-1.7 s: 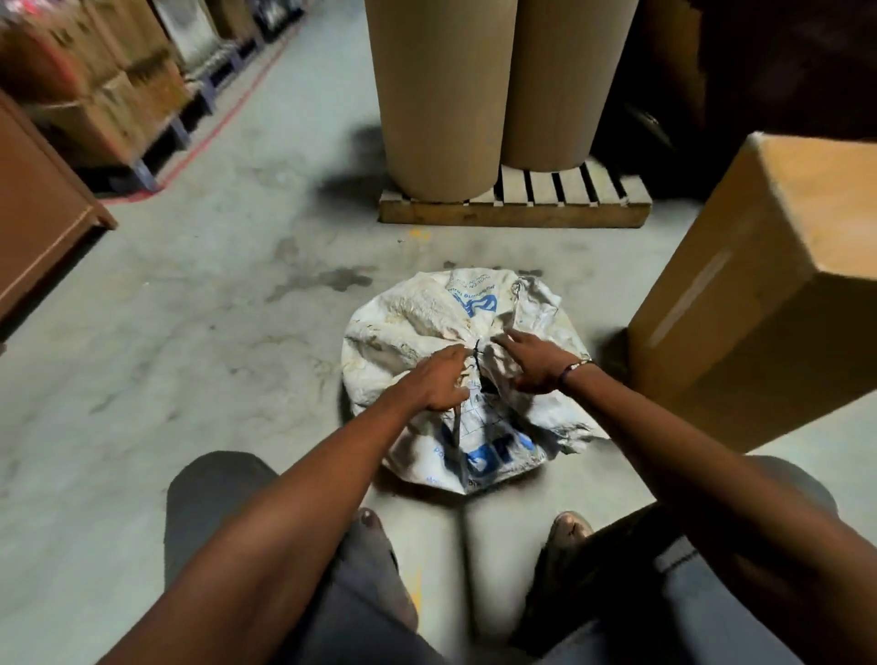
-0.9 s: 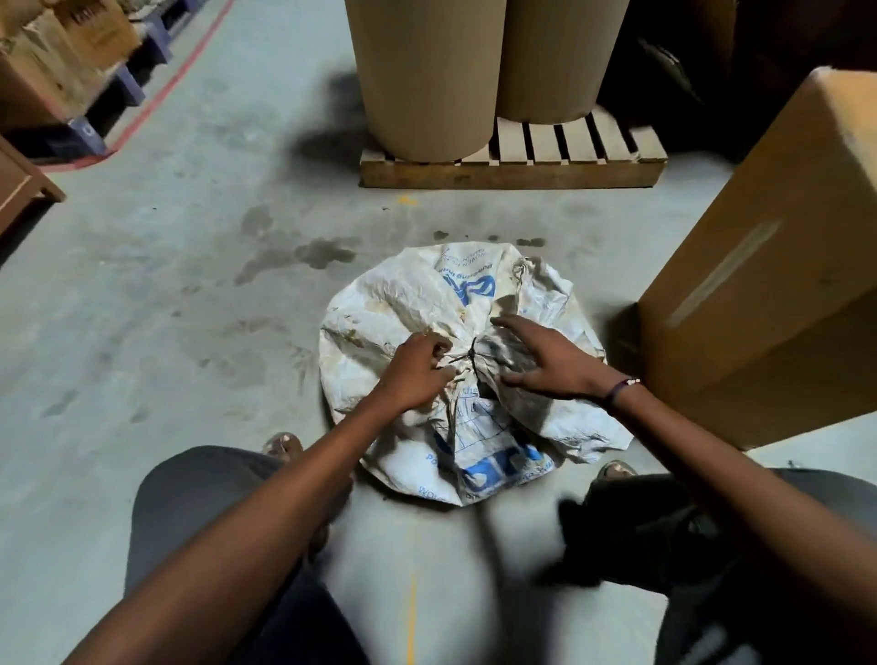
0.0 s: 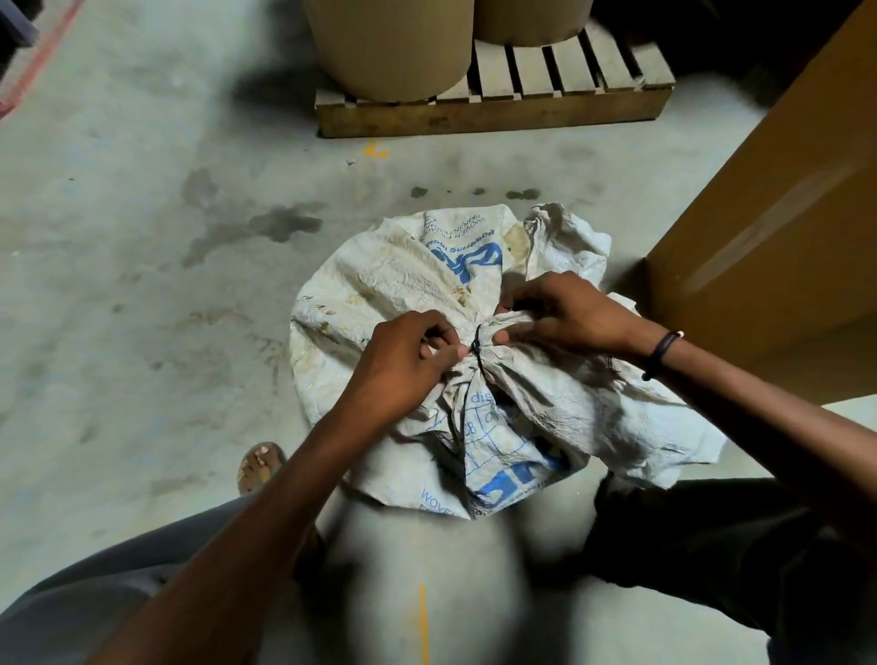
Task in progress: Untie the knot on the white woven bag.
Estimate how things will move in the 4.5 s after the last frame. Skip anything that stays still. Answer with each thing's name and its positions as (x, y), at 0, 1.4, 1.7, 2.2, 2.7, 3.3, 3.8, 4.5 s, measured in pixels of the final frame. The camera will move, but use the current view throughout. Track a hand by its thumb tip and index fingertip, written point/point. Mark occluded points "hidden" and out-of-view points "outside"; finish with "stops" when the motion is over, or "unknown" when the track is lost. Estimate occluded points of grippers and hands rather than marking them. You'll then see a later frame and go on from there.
white woven bag with blue print: (466, 359) (467, 350) (457, 345) (456, 335) (455, 338) (463, 353) stops
left hand: (464, 354)/(455, 348) (473, 287)/(435, 280) (447, 248)/(414, 279) (428, 272)/(429, 206) (431, 306)/(428, 229) (472, 357)/(466, 347) (486, 371)/(477, 358) (451, 364)/(458, 370)
right hand: (498, 337)/(502, 319) (506, 272)/(503, 220) (486, 264)/(483, 267) (457, 246)/(453, 219) (475, 280)/(465, 230) (511, 299)/(486, 285) (512, 367)/(472, 334) (484, 350)/(476, 338)

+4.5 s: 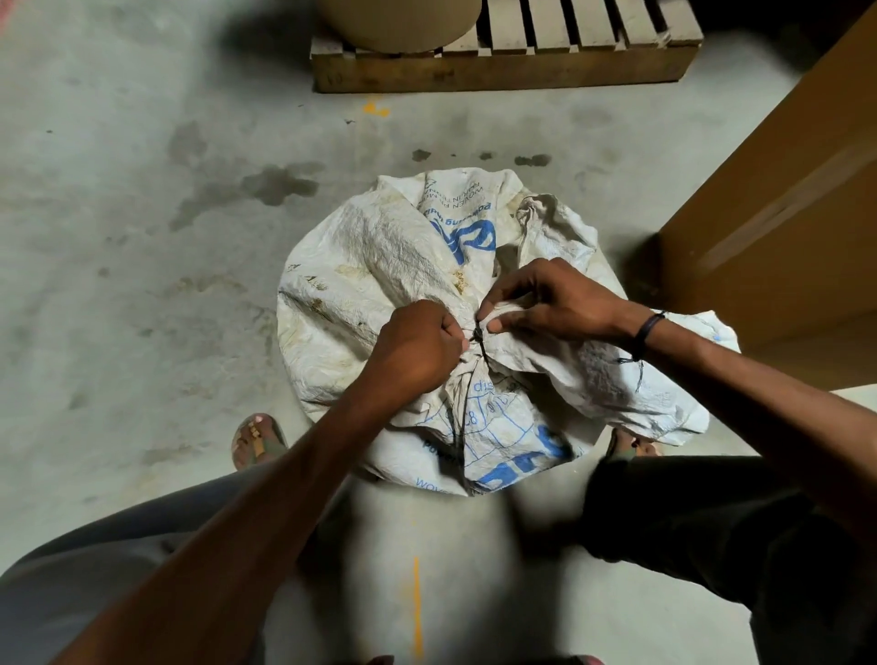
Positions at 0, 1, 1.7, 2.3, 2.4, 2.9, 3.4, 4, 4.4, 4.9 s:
thin black rope: (480, 336) (460, 327) (459, 330) (470, 334) (470, 337) (465, 344) (463, 351) (455, 350) (462, 350) (463, 349)
left hand: (452, 341)/(460, 348) (454, 332)/(453, 333) (448, 309)/(449, 332) (461, 337)/(455, 336) (467, 340)/(457, 348) (463, 353)/(457, 341) (466, 356)/(460, 357) (465, 338)/(434, 339) (466, 345)/(442, 344) (465, 335)/(451, 343)
right hand: (489, 326)/(480, 313) (481, 313)/(475, 302) (471, 317)/(487, 298) (476, 313)/(488, 291) (472, 315)/(485, 294) (467, 321)/(485, 303) (470, 318)/(496, 295) stops

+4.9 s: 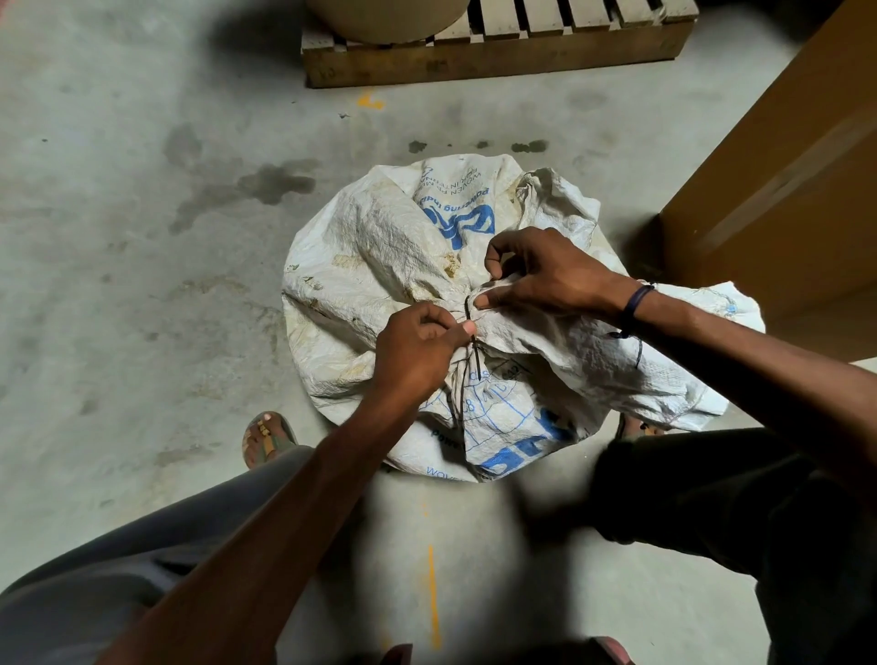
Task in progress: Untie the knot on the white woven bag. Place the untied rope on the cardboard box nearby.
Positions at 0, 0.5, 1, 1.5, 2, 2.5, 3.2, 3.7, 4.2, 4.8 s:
white woven bag with blue print: (459, 315) (460, 316) (460, 316) (459, 312) (457, 313) (458, 309) (462, 317) (465, 336) stops
thin black rope: (471, 329) (471, 329) (466, 334) (470, 337) (464, 332) (471, 294) (461, 303) (426, 313) (562, 370) hidden
left hand: (470, 322)/(456, 331) (472, 331)/(448, 326) (462, 334)/(429, 328) (466, 342)/(439, 336) (459, 339)/(435, 322) (462, 365)/(440, 338) (438, 317)/(419, 311) (395, 295)/(361, 300) (268, 282)/(265, 301) (566, 310)/(556, 334)
right hand: (474, 305)/(499, 279) (476, 297)/(501, 276) (468, 307)/(456, 303) (463, 301)/(453, 302) (456, 290)/(453, 288) (479, 257)/(479, 264) (490, 265)/(487, 267) (430, 324)/(431, 319) (523, 308)/(524, 314) unknown

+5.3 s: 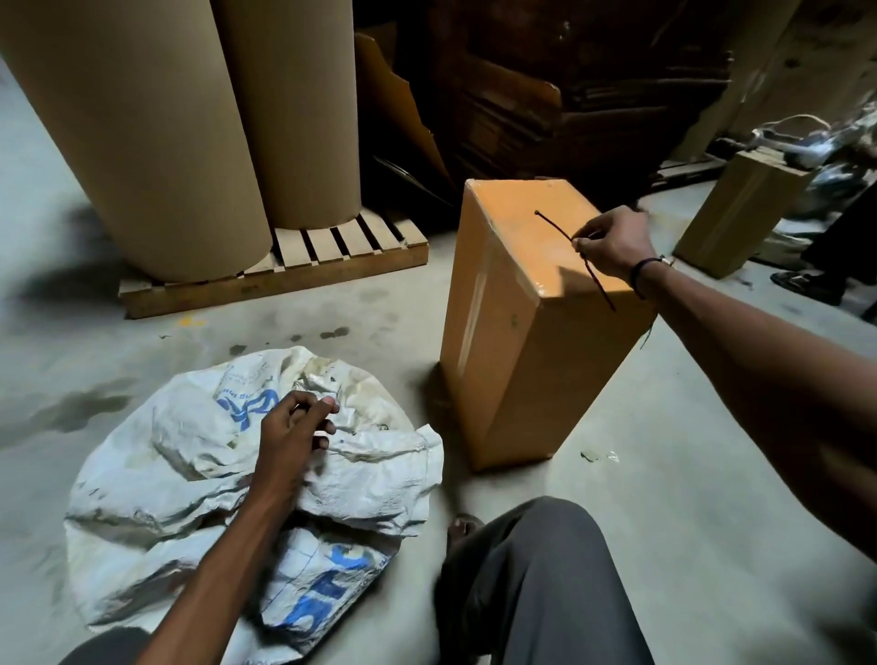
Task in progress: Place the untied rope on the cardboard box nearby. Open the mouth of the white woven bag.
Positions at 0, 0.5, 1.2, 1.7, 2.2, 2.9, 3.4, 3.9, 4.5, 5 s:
white woven bag with blue print: (249, 500) (249, 500) (249, 500) (269, 493) (264, 491) (261, 495) (252, 500) (243, 493) (247, 499) (220, 526)
thin black rope: (584, 256) (541, 247) stops
left hand: (330, 402)/(322, 414) (370, 374)/(361, 383) (257, 428)/(244, 437) (169, 481)/(153, 483) (215, 493)/(201, 453) (187, 461)/(180, 461) (211, 448)/(205, 439) (208, 436)/(164, 390) (92, 431)/(84, 420) (66, 521)/(49, 497)
right hand: (578, 242)/(580, 239) (542, 229)/(545, 228) (326, 375)/(329, 366) (293, 478)/(291, 439) (233, 475)/(247, 439) (287, 456)/(287, 427) (218, 408)/(248, 370) (225, 384)/(227, 304) (246, 436)/(302, 331) (159, 513)/(157, 396)

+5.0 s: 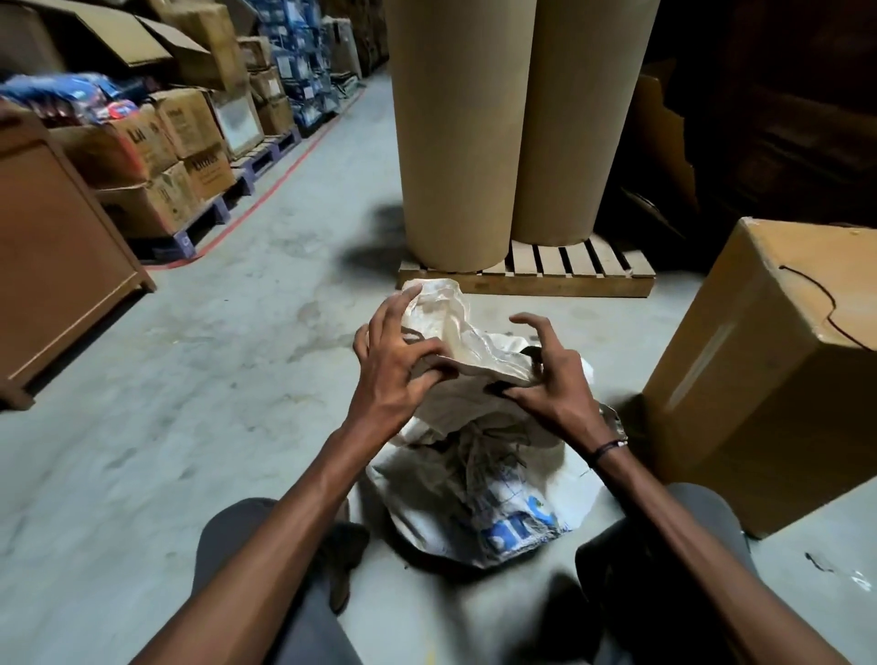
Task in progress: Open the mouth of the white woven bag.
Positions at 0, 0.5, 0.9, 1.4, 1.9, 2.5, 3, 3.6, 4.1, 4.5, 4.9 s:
white woven bag with blue print: (480, 432) (482, 428) (477, 425) (475, 404) (462, 389) (467, 394) (471, 393) (482, 390) (488, 396) (486, 398) (480, 404)
left hand: (453, 375)/(452, 358) (404, 419)/(398, 409) (435, 421)/(419, 403) (422, 438)/(437, 322) (364, 351)/(407, 330) (365, 394)/(363, 363) (421, 359)/(377, 351) (386, 357)/(392, 318) (366, 361)/(379, 331) (373, 359)/(394, 335) (339, 343)/(372, 341)
right hand: (488, 393)/(509, 323) (510, 330)/(534, 309) (453, 301)/(479, 274) (450, 339)/(452, 324) (473, 387)/(472, 311) (505, 334)/(505, 299) (485, 304)/(473, 299) (537, 334)/(513, 325) (576, 358)/(547, 349) (560, 356)/(535, 350) (577, 367)/(560, 359)

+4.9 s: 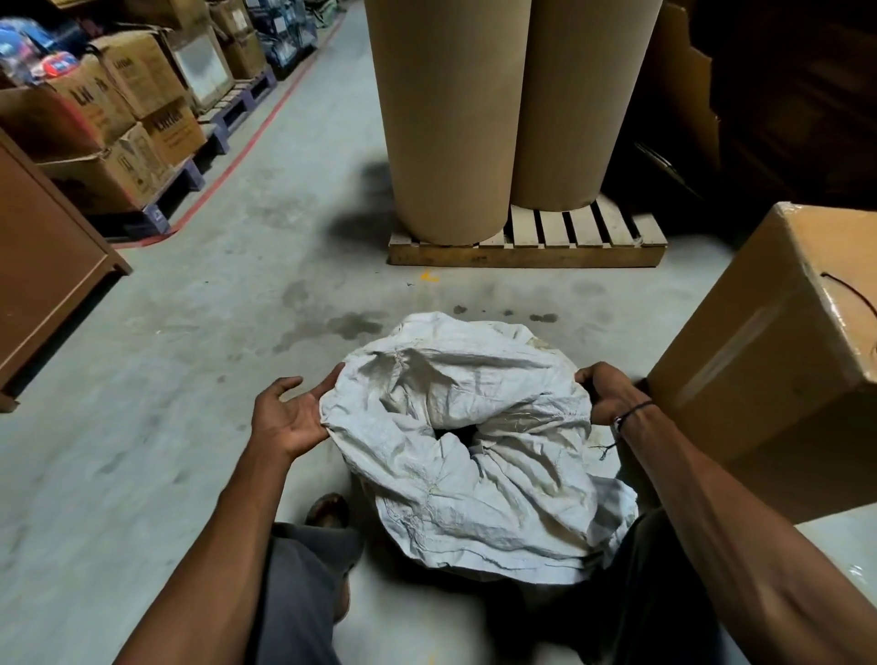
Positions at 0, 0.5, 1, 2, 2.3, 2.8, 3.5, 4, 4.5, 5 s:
white woven bag with blue print: (473, 446) (474, 450) (478, 449) (484, 445) (486, 442) (472, 447) (475, 457) (483, 449) (456, 459) (452, 471)
left hand: (313, 381)/(351, 371) (366, 376)/(367, 389) (365, 395)/(367, 394) (359, 404)/(366, 399) (412, 425)/(385, 382) (366, 426)/(361, 390) (454, 503)/(414, 535) (406, 441)/(403, 431) (331, 407)/(306, 389) (456, 525)/(427, 481)
right hand: (581, 393)/(563, 386) (505, 371)/(527, 359) (527, 353)/(536, 374) (487, 382)/(512, 365) (489, 367)/(509, 362) (541, 351)/(540, 376) (505, 414)/(553, 394) (535, 361)/(575, 359) (539, 369)/(572, 370) (530, 406)/(561, 387)

